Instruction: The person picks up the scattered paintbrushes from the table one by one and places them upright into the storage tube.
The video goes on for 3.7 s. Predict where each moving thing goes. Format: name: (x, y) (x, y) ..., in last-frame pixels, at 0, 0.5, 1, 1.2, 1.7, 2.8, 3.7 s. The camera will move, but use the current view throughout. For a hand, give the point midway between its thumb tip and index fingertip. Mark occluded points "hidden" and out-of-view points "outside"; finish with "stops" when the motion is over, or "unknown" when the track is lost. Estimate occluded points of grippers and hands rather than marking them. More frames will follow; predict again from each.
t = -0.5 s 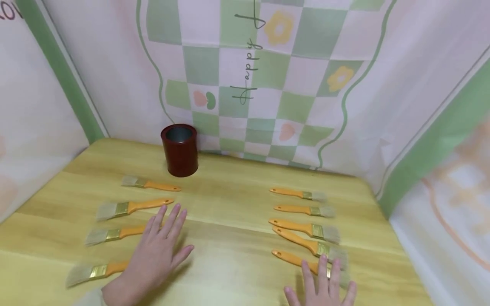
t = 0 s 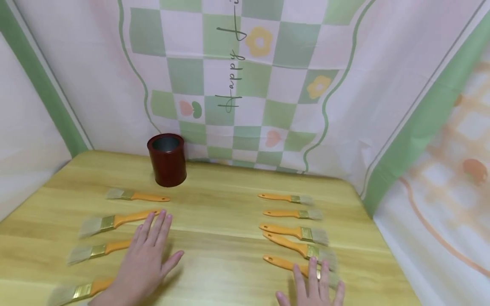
left hand: (189, 232) (182, 230) (181, 226) (179, 225) (174, 210) (179, 168) (174, 140)

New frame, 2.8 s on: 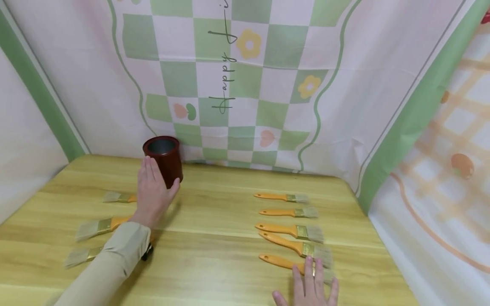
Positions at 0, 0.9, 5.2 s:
dark red storage tube: (165, 162) (169, 165) (201, 226)
left hand: (174, 170) (170, 142) (216, 204)

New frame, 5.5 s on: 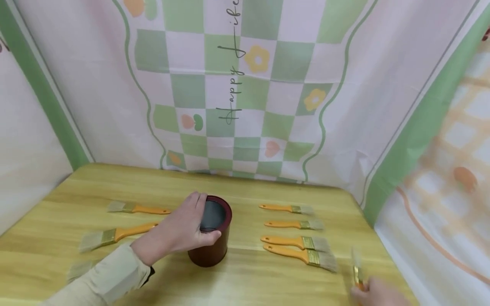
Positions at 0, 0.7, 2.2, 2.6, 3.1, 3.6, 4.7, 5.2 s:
orange-handled paintbrush: hidden (353, 252) (261, 204) (253, 194) (226, 198) (211, 218) stops

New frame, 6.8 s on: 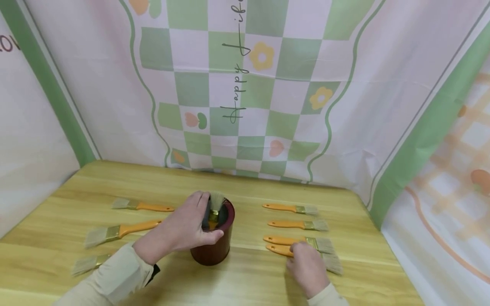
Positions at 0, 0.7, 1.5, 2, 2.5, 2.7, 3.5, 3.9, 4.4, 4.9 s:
orange-handled paintbrush: (302, 255) (305, 255) (308, 261) (306, 263) (307, 265) (308, 267) (310, 271) (328, 260) (353, 285) (332, 235)
orange-handled paintbrush: (300, 241) (300, 241) (300, 241) (300, 241) (300, 241) (300, 241) (286, 238) stops
right hand: (301, 258) (313, 262) (321, 259) (321, 256) (321, 261) (321, 263) (321, 267) (337, 270) (364, 282) (335, 237)

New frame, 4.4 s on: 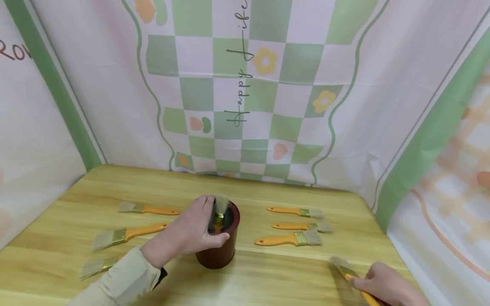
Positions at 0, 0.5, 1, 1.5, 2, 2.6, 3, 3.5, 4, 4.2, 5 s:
orange-handled paintbrush: (360, 287) (338, 237) (284, 216) (265, 196) (225, 203) (224, 219) stops
right hand: (370, 285) (340, 240) (288, 219) (266, 199) (231, 204) (237, 200) (245, 201) (257, 213) (268, 226) (268, 230) (307, 246)

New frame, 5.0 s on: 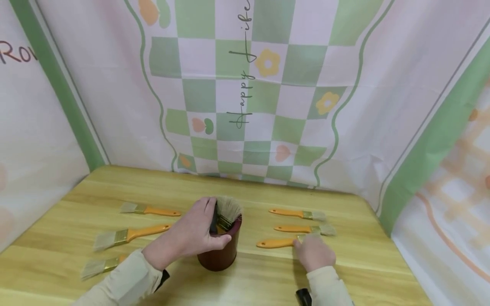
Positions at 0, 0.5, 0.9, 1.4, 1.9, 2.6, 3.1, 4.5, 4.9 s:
orange-handled paintbrush: (292, 242) (294, 240) (294, 244) (296, 252) (300, 257) (312, 257) (309, 244) (254, 194) (223, 203)
right hand: (309, 249) (309, 245) (310, 243) (311, 247) (314, 256) (324, 259) (323, 245) (260, 196) (230, 206)

